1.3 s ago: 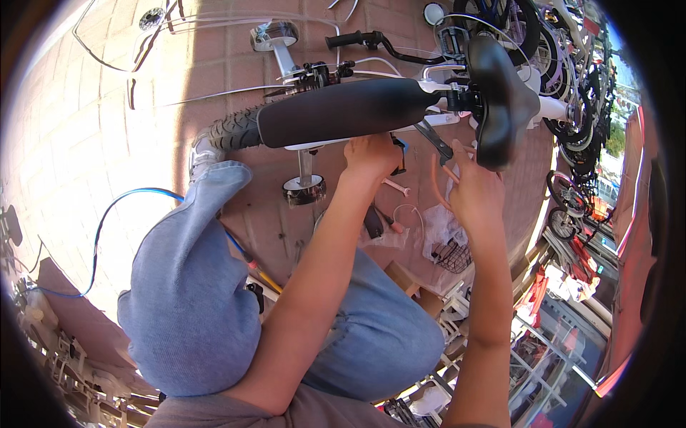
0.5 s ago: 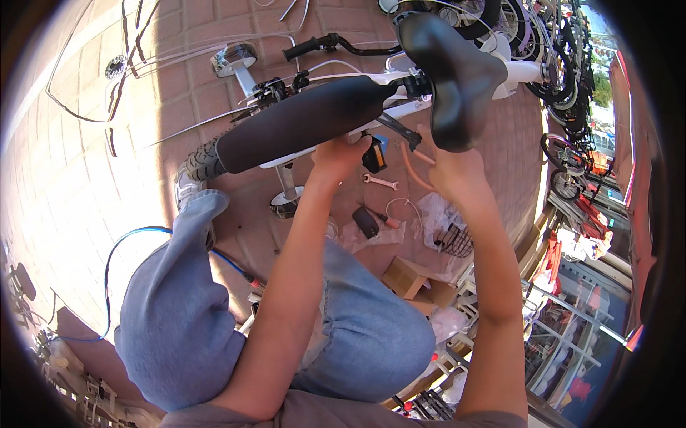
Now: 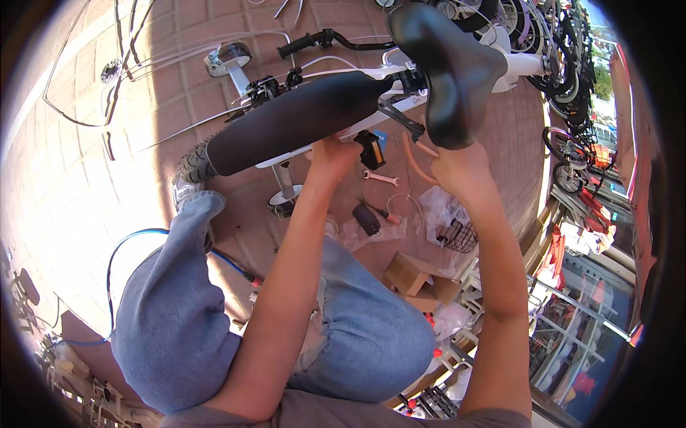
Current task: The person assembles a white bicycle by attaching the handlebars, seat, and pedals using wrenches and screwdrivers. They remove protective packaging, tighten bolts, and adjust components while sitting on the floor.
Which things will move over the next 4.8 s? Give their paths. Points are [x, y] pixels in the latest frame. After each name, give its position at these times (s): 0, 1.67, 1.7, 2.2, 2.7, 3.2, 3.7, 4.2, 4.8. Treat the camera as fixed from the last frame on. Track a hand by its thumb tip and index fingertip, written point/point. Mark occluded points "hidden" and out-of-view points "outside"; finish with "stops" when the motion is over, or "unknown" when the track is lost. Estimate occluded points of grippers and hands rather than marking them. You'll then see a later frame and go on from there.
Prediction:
orange-handled scissors: [416, 133] [324, 177] [325, 177] [334, 157] [346, 138] [358, 151] [374, 144] [385, 226] [370, 224]
white bicycle with black saddle: [397, 86] [401, 81] [400, 82] [408, 83] [410, 82] [407, 82] [405, 83] [404, 75] [404, 75]
left hand: [356, 143]/[350, 114] [267, 141]/[242, 112] [270, 139]/[246, 107] [283, 137]/[267, 94] [281, 138]/[264, 95] [271, 128]/[253, 95] [267, 128]/[250, 98] [271, 158]/[256, 155] [386, 166]/[385, 144]
right hand: [441, 151]/[422, 120] [321, 159]/[309, 170] [320, 154]/[308, 166] [332, 131]/[321, 139] [338, 118]/[339, 120] [347, 157]/[351, 157] [378, 149]/[375, 139] [389, 236]/[391, 220] [401, 101]/[395, 94]

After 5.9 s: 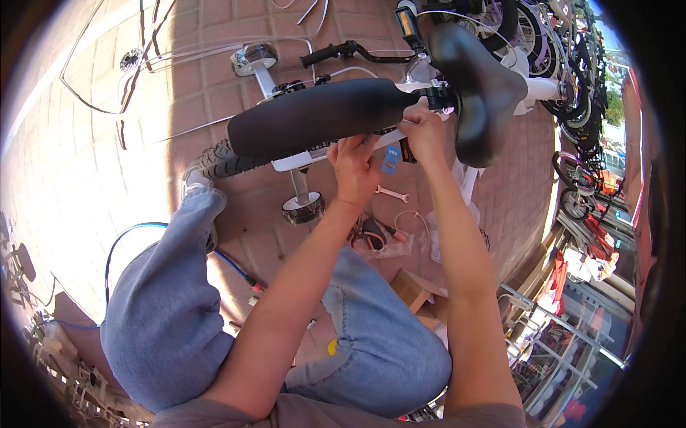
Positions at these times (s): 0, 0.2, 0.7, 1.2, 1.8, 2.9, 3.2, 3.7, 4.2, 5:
white bicycle with black saddle: [423, 98] [425, 102] [423, 100] [422, 98] [421, 107] [350, 113] [392, 86] [445, 135] stops
white foam sheet: [416, 109] [424, 122] [430, 131] [421, 116] [416, 129] [491, 248] [473, 347] [385, 284] [349, 338] [404, 347]
small open cardboard box: [418, 296] [418, 296] [418, 296] [418, 296] [418, 296] [418, 296] [418, 296] [443, 324] [408, 335] [377, 327]
left hand: [367, 158]/[376, 139] [367, 161]/[377, 140] [367, 162]/[376, 141] [366, 163]/[374, 137] [365, 172]/[371, 145] [346, 154]/[352, 124] [327, 141]/[337, 107] [354, 165]/[358, 148] [449, 363]/[465, 351] [402, 346]/[411, 339]
right hand: [396, 121]/[402, 119] [421, 123]/[424, 115] [450, 148]/[459, 138] [393, 132]/[398, 123] [405, 130]/[407, 124] [491, 272]/[487, 266] [464, 360]/[461, 357] [396, 294]/[397, 293] [353, 345]/[353, 343] [349, 320]/[359, 307]

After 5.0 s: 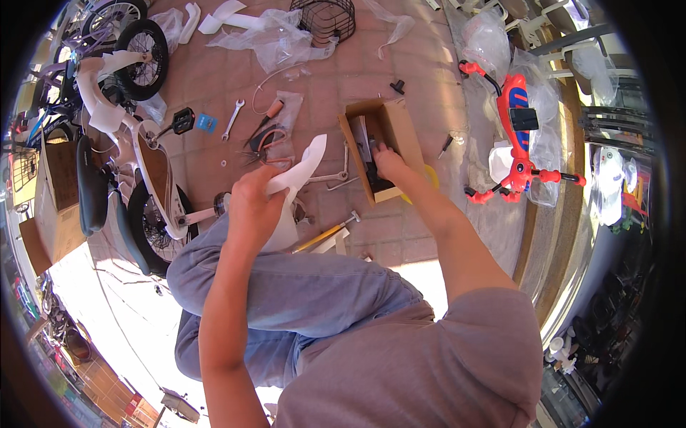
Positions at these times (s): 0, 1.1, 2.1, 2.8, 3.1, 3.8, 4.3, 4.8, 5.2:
white foam sheet: [295, 182] [276, 173] [257, 173] [271, 170] [280, 173] [281, 172] [234, 160] [125, 194] [124, 211]
small open cardboard box: [383, 148] [390, 146] [390, 146] [390, 146] [390, 146] [365, 147] [357, 136] stops
black tubular bike part: [370, 160] [361, 142] [303, 155] [306, 162] stops
clear plastic parts bag: [361, 137] [362, 146] [297, 166] stops
black plastic reflector brackets: hidden hidden [354, 142] [372, 143] [367, 141] [351, 153] [339, 141] [282, 138] [290, 131]
left hand: [283, 190]/[279, 175] [267, 198]/[260, 178] [244, 200]/[237, 184] [253, 206]/[247, 185] [255, 212]/[255, 188] [255, 213]/[253, 188] [225, 193]/[213, 182] [118, 231]/[121, 212] [121, 246]/[125, 228]
right hand: [383, 168]/[374, 150] [379, 170]/[366, 152] [299, 167]/[296, 151] [367, 146]/[371, 149] [359, 149]/[366, 149] [345, 157]/[346, 157] [344, 144]/[346, 144] [297, 141]/[297, 136] [304, 134]/[305, 125]

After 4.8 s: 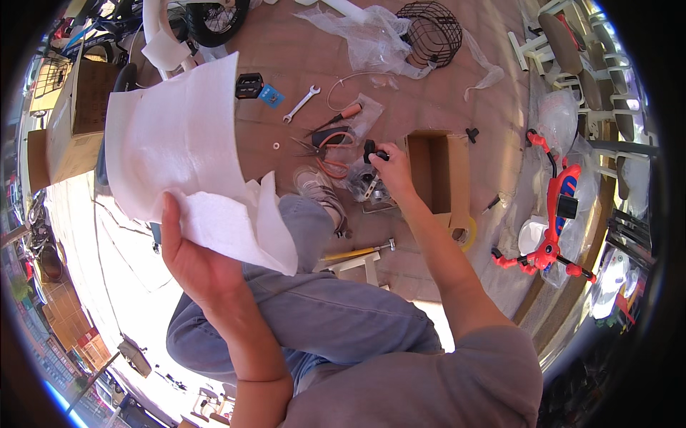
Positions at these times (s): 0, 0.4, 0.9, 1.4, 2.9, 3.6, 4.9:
white foam sheet: [193, 160] [181, 176] [205, 164] [326, 103] [433, 181] stops
black tubular bike part: [362, 180] [362, 180] [362, 180] hidden [366, 174] [374, 156] [374, 156]
clear plastic parts bag: [361, 185] [361, 185] [361, 185] hidden [360, 170] [441, 182] hidden
small clear plastic sleeve: [364, 116] [364, 116] [366, 129] [348, 158] hidden hidden hidden
left hand: [162, 202]/[172, 176] [157, 215]/[167, 192] [175, 198]/[178, 182] [335, 129]/[344, 115] [241, 147]/[264, 139] [244, 162]/[267, 149] [249, 177]/[254, 175]
right hand: [373, 154]/[374, 149] [373, 145]/[377, 136] [358, 136]/[358, 133] [341, 153]/[333, 121] [362, 183]/[359, 184] [435, 208]/[431, 198] [387, 70]/[393, 68]

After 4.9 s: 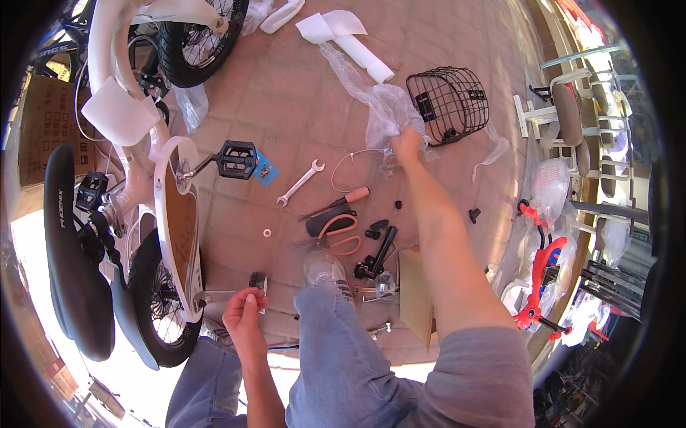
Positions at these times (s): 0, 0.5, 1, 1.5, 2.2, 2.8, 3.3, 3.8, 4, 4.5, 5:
white bicycle with black saddle: [139, 184] [139, 184] [139, 184] [139, 184] [139, 184] [139, 184] [149, 195] [142, 213] [140, 240] [139, 253] [102, 264]
small open cardboard box: [416, 294] [416, 294] [428, 287] [459, 273] [486, 255] stops
large clear bubble wrap: [388, 112] [525, 262] [444, 274] [497, 271] hidden hidden hidden hidden [490, 245] [490, 245] hidden
left hand: [248, 296]/[254, 291] [255, 297]/[262, 293] [262, 296]/[268, 291] [271, 296]/[276, 291] [310, 336]/[308, 335] [268, 314]/[255, 305] [116, 250]/[61, 225] [124, 299]/[67, 270] [124, 322]/[73, 301] [129, 348]/[82, 326] [124, 191]/[83, 162]
right hand: [391, 138]/[396, 135] [536, 301]/[536, 290] [408, 275]/[410, 270] [464, 263]/[465, 264] [451, 254]/[448, 250] [421, 275]/[418, 271] [408, 281]/[404, 279] [416, 262]/[415, 267] [386, 246]/[388, 257] [356, 235]/[353, 226] [334, 237]/[343, 221]

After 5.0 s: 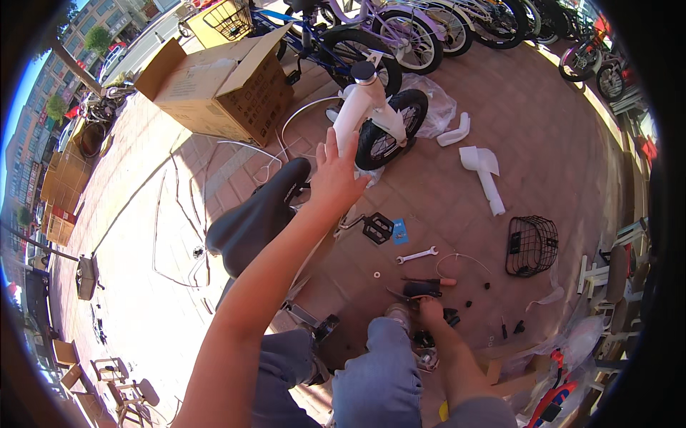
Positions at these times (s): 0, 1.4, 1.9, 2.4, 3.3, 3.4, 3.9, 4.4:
orange-handled scissors: [414, 302] [370, 207] [387, 153] [385, 144] [399, 146] [400, 148] [390, 149] [375, 141]
white bicycle with black saddle: [311, 198] [339, 197] [347, 199] [321, 201] [321, 199] [319, 198] [333, 190] [333, 190]
white foam tube wrap: [343, 139] [344, 157] [344, 158] [344, 158] [350, 155] [350, 155] [345, 164] [341, 170]
left hand: [367, 178]/[354, 145] [356, 167]/[339, 152] [352, 166]/[334, 148] [354, 161]/[337, 143] [356, 155]/[344, 144] [354, 153]/[344, 144] [326, 141]/[326, 144] [328, 157]/[328, 155]
right hand: [412, 309]/[425, 302] [375, 210]/[371, 226] [360, 163]/[371, 163] [358, 157]/[371, 153] [367, 154]/[377, 155] [367, 159]/[379, 158] [364, 161]/[371, 148] [356, 166]/[361, 149]

